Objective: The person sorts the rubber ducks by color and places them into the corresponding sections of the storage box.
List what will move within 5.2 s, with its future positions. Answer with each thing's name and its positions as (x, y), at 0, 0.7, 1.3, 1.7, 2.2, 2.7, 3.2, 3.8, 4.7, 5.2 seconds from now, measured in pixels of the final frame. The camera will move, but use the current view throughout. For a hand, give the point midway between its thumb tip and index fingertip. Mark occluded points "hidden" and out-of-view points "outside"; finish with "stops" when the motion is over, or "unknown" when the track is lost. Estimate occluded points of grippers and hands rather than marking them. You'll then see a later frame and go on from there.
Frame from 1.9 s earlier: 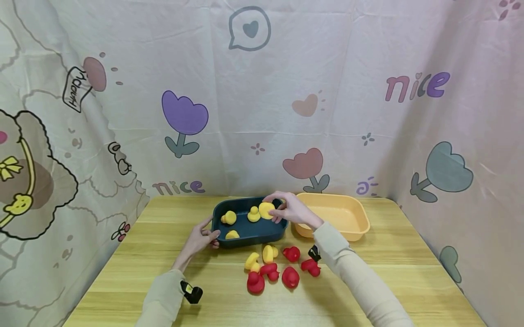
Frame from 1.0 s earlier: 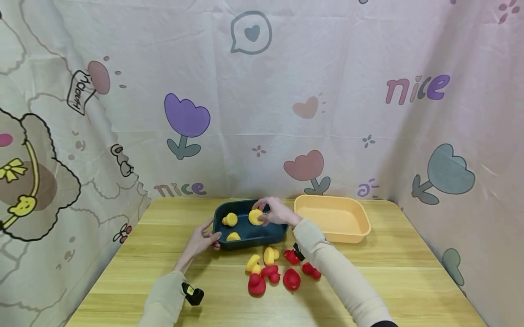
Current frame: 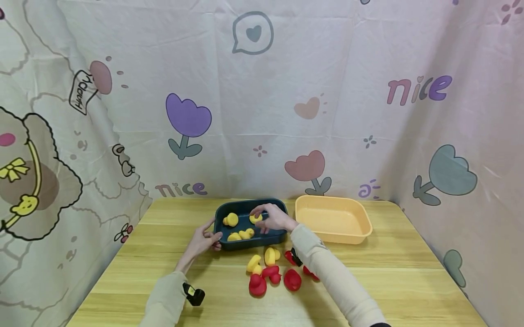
right hand: (247, 222) (258, 232) (270, 243) (269, 249) (268, 255) (266, 260) stops

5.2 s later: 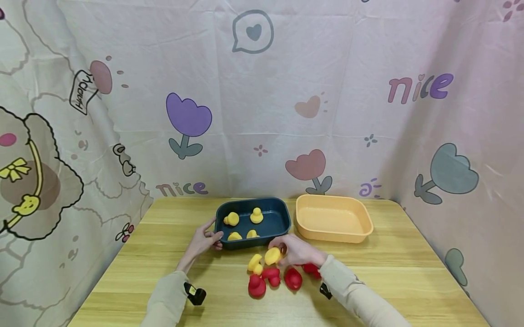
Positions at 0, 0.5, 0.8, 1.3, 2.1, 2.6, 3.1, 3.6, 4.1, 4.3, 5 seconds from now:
yellow rubber duck: (273, 256) (271, 249) (270, 243) (270, 235) (272, 218) (275, 209) (275, 203) (273, 203) (272, 217) stops
right hand: (267, 262) (264, 253) (264, 246) (263, 235) (270, 220) (272, 209) (270, 200) (267, 200) (269, 199) (269, 202) (264, 234)

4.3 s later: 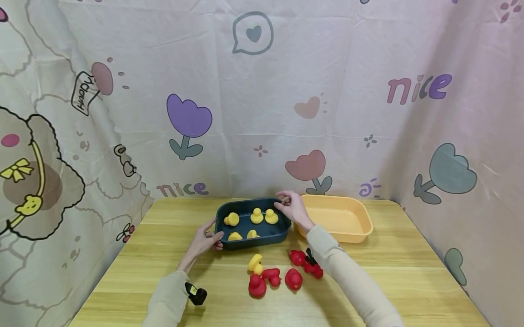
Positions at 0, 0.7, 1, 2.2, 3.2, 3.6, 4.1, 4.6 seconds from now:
right hand: (269, 202) (264, 234) (258, 247) (250, 261) (247, 266) stops

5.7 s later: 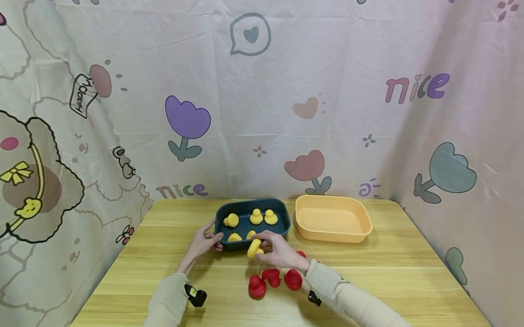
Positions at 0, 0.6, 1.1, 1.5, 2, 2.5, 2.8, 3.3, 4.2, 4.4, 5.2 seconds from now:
yellow rubber duck: (255, 249) (254, 236) (262, 224) (268, 219) (272, 217) (272, 220) (272, 224) stops
dark teal plastic tray: (252, 225) (251, 225) (251, 225) (251, 225) (252, 225) (252, 225) (252, 225) (252, 225) (251, 224) (251, 224) (236, 219)
left hand: (212, 228) (212, 228) (213, 228) (212, 228) (213, 228) (213, 228) (212, 228) (213, 228) (212, 228) (211, 228) (191, 225)
right hand: (247, 251) (250, 236) (258, 222) (264, 218) (268, 216) (266, 220) (265, 222) (265, 224) (270, 221) (273, 222) (293, 228)

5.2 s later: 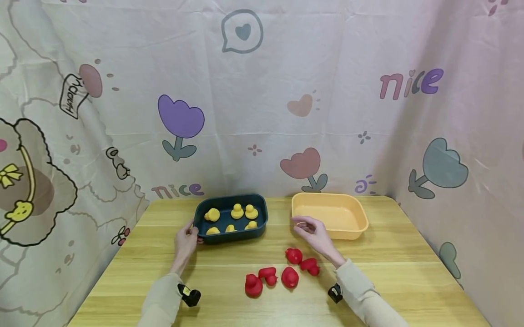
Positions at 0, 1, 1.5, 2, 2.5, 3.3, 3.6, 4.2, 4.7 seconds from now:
dark teal plastic tray: (231, 219) (216, 219) stops
light orange plastic tray: (330, 215) (330, 215) (329, 215) (312, 214) (300, 217) stops
left hand: (186, 225) (258, 207) (288, 210) (277, 216) (264, 216) (259, 219) stops
right hand: (289, 226) (323, 231) (327, 234) (321, 236) (310, 240) (293, 256) (290, 259) stops

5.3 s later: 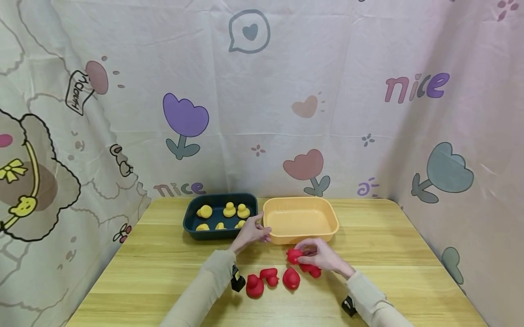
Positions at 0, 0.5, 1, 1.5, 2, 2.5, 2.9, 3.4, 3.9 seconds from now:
red rubber duck: (295, 257) (296, 247) (296, 229) (294, 214) (289, 205) (287, 205) (284, 207) (278, 230) (278, 230)
right hand: (291, 259) (294, 249) (295, 232) (291, 216) (286, 207) (284, 207) (280, 208) (281, 207) (289, 217)

